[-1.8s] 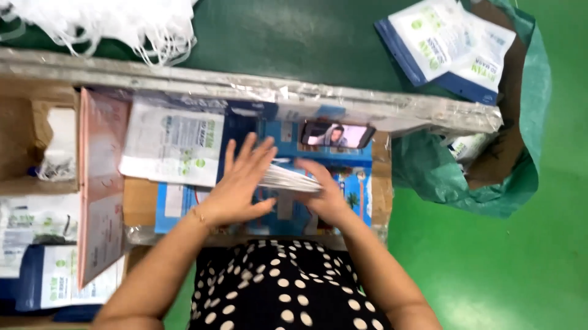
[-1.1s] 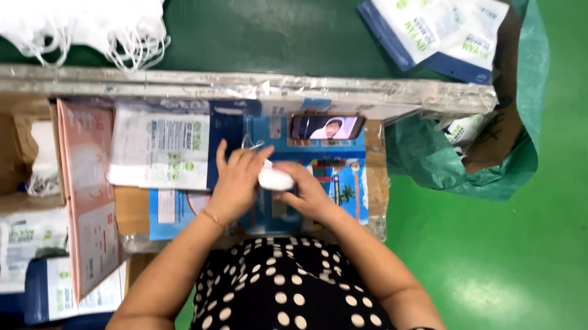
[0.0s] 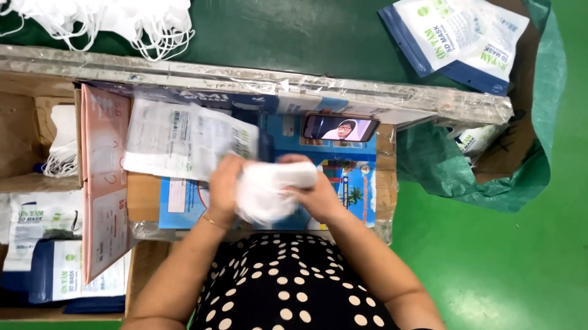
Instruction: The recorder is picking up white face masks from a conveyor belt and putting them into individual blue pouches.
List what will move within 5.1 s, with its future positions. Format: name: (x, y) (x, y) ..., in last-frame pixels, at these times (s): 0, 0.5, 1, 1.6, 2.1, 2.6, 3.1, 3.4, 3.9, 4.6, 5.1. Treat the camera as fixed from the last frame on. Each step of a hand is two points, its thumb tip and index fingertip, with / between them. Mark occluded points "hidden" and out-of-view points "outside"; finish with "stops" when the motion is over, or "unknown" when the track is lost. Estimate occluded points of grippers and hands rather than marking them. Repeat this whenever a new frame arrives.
stack of white face masks: (273, 188) (293, 170) hidden hidden hidden hidden hidden hidden hidden hidden hidden
blue and white mask pouch: (225, 145) (250, 161) (268, 191) (275, 205) (499, 68) stops
stack of white face masks: (161, 22) (161, 22) (161, 22) (161, 22) (236, 1) (323, 149) (290, 178) (291, 177) (293, 186) (283, 179) (274, 184)
left hand: (256, 169)/(248, 164) (270, 177)/(265, 158) (270, 184)/(268, 171) (274, 194)/(268, 191) (240, 30)/outside (297, 163)/(304, 141) (277, 190)/(278, 143) (277, 186)/(290, 146) (278, 190)/(290, 158) (236, 153)/(231, 135) (234, 140)/(225, 132)
right hand: (281, 193)/(282, 172) (285, 190)/(279, 185) (283, 215)/(283, 184) (285, 196)/(283, 189) (379, 147)/(373, 133) (331, 170)/(336, 141) (292, 187)/(306, 156) (281, 193)/(304, 147) (299, 193)/(291, 173) (304, 189)/(297, 172) (291, 199)/(280, 183)

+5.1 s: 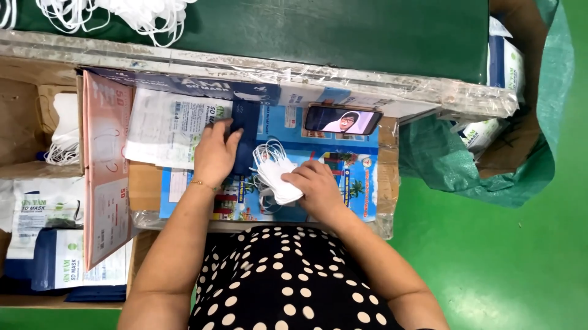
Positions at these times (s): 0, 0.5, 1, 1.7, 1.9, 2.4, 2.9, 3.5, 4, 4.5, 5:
stack of white face masks: (278, 178) (279, 179) (272, 186) (288, 163) (287, 175) hidden hidden hidden hidden hidden hidden
blue and white mask pouch: (191, 132) (190, 132) (193, 131) (251, 151) (273, 188) (288, 187) (296, 196) (461, 61) (511, 63) stops
stack of white face masks: (156, 13) (156, 13) (156, 13) (156, 13) (156, 13) (156, 13) (156, 13) outside (336, 147) (295, 167) (300, 169)
left hand: (239, 133)/(230, 125) (235, 142)/(236, 126) (239, 134)/(231, 133) (268, 169)/(264, 163) (269, 174)/(265, 151) (279, 172)/(280, 165) (284, 184)/(284, 178) (266, 26)/outside (309, 158)/(318, 140) (274, 177)/(288, 145) (286, 187)/(292, 139)
right hand: (295, 193)/(284, 177) (295, 193)/(284, 178) (285, 200)/(280, 185) (285, 185)/(281, 174) (290, 198)/(284, 188) (289, 206)/(289, 179) (290, 185)/(288, 178) (382, 140)/(381, 120) (333, 167)/(352, 139) (296, 186)/(299, 155) (298, 189)/(314, 148)

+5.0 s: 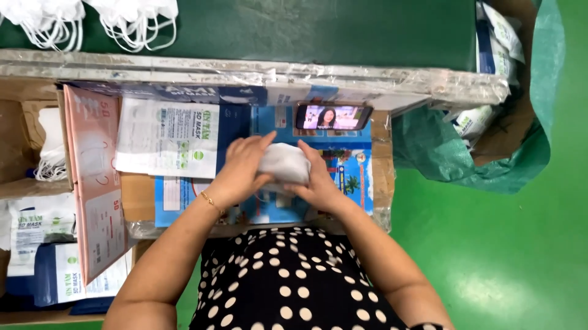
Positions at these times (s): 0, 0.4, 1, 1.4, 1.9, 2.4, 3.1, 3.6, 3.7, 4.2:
stack of white face masks: (285, 165) (286, 165) (282, 164) (282, 174) (285, 171) (291, 154) (292, 157) (290, 169) (292, 171) hidden
blue and white mask pouch: (181, 138) (181, 138) (181, 138) (181, 138) (181, 138) (175, 137) (235, 150) (267, 187) (268, 194) (266, 193)
left hand: (275, 184)/(277, 135) (268, 181)/(283, 146) (273, 176)/(278, 145) (270, 174)/(278, 147) (252, 167)/(256, 142) (220, 133)/(212, 135) (267, 171)/(259, 173) (265, 180)/(262, 159) (262, 180)/(259, 166) (265, 181)/(264, 171)
right hand: (288, 185)/(301, 142) (283, 192)/(306, 148) (284, 184)/(299, 145) (283, 183)/(282, 164) (293, 179)/(286, 160) (301, 171)/(296, 154) (280, 165)/(284, 155) (288, 190)/(285, 179) (293, 193)/(286, 180) (285, 201)/(280, 182)

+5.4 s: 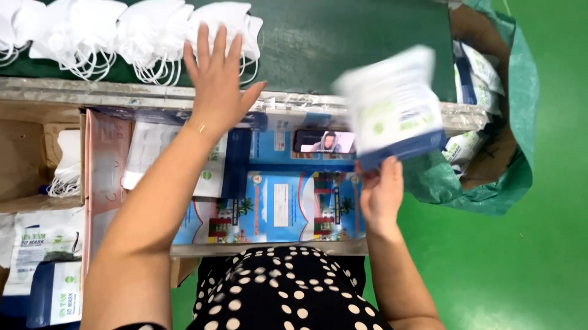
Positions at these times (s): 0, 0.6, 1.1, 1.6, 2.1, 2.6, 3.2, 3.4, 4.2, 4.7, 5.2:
blue and white mask pouch: (393, 108) (445, 71) (445, 71) (445, 71) (445, 71) (445, 71) (445, 71) (445, 71) (445, 71) (445, 71) hidden
stack of white face masks: (228, 37) (300, 170) (286, 187) (294, 203) (298, 211) (280, 193) (279, 187) (288, 183) hidden hidden hidden
blue and white mask pouch: (195, 160) (195, 160) (195, 160) (195, 160) (182, 163) (185, 162) (248, 162) (244, 177) (294, 210) (297, 210) (458, 76)
stack of white face masks: (154, 39) (154, 39) (154, 39) (154, 39) (154, 39) (154, 39) (154, 39) (154, 39) (154, 39) (154, 39) (261, 37)
left hand: (257, 85)/(238, 43) (280, 190)/(289, 159) (249, 208)/(259, 155) (279, 208)/(289, 172) (234, 173)/(232, 155) (229, 162)/(223, 159) (264, 196)/(257, 190) (268, 196)/(263, 194) (272, 196)/(268, 191) (274, 187)/(273, 181) (256, 61)/(258, 33)
right hand: (382, 161)/(371, 158) (314, 188)/(318, 164) (295, 197)/(297, 180) (281, 206)/(287, 184) (330, 218)/(314, 205) (297, 206)/(289, 194) (282, 187)/(285, 175) (280, 190)/(280, 180) (287, 214)/(282, 202) (301, 199)/(298, 193) (355, 175)/(356, 154)

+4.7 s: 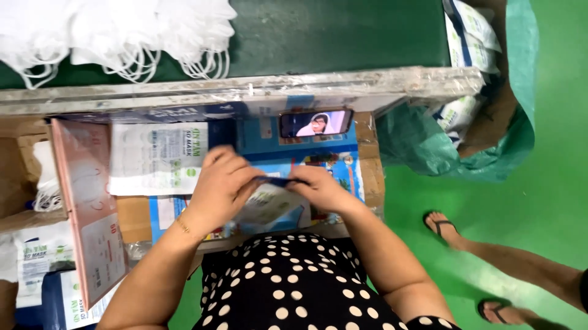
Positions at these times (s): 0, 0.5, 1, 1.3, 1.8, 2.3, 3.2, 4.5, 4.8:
blue and white mask pouch: (268, 200) (432, 31) (432, 31) (432, 31) (432, 31) hidden hidden hidden hidden
stack of white face masks: (195, 32) (219, 12) (264, 176) (264, 177) (265, 172) (268, 184) (237, 197) hidden hidden
blue and white mask pouch: (171, 158) (171, 158) (171, 158) (171, 158) (171, 158) (171, 158) (201, 156) (239, 198) (238, 205)
left hand: (258, 175)/(257, 170) (227, 43)/(224, 10) (251, 188)/(241, 138) (263, 187)/(268, 146) (258, 182)/(263, 147) (252, 189)/(263, 161) (245, 172)/(237, 171) (254, 179)/(243, 169) (256, 187)/(249, 180)
right hand: (290, 185)/(287, 178) (343, 154)/(344, 133) (281, 190)/(288, 156) (271, 193)/(277, 158) (273, 187)/(273, 161) (275, 196)/(272, 179) (265, 201)/(266, 177) (278, 196)/(274, 179) (269, 200)/(268, 167)

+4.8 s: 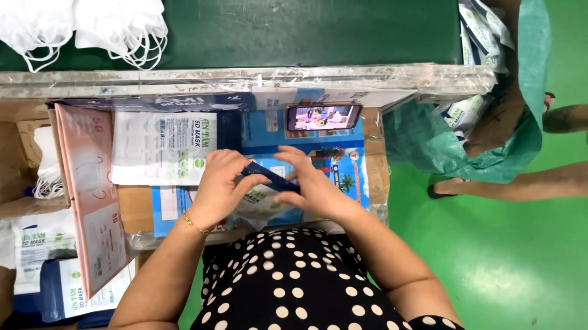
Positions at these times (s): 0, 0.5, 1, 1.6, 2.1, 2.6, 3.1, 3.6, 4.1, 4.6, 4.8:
blue and white mask pouch: (262, 194) (265, 194) (462, 28) (462, 28) hidden hidden hidden hidden hidden hidden hidden
stack of white face masks: (124, 26) (124, 26) (209, 5) (286, 157) (224, 150) (175, 153) (146, 159) (222, 144) (267, 167) (279, 177) (279, 174)
single white face mask: hidden hidden hidden hidden (316, 159) (207, 25) hidden hidden hidden hidden hidden
left hand: (264, 180)/(257, 173) (265, 179)/(257, 174) (221, 26)/outside (271, 170)/(278, 156) (222, 160)/(225, 145) (186, 167)/(193, 154) (161, 174)/(172, 158) (226, 165)/(230, 149) (251, 187)/(229, 139) (268, 182)/(275, 145) (260, 181)/(268, 147)
right hand: (277, 194)/(277, 161) (284, 185)/(281, 177) (350, 144)/(343, 129) (305, 170)/(316, 135) (327, 155)/(326, 143) (216, 9)/outside (151, 65)/(130, 28) (304, 153)/(299, 146) (282, 178)/(286, 153) (271, 191)/(274, 158) (281, 186)/(276, 168)

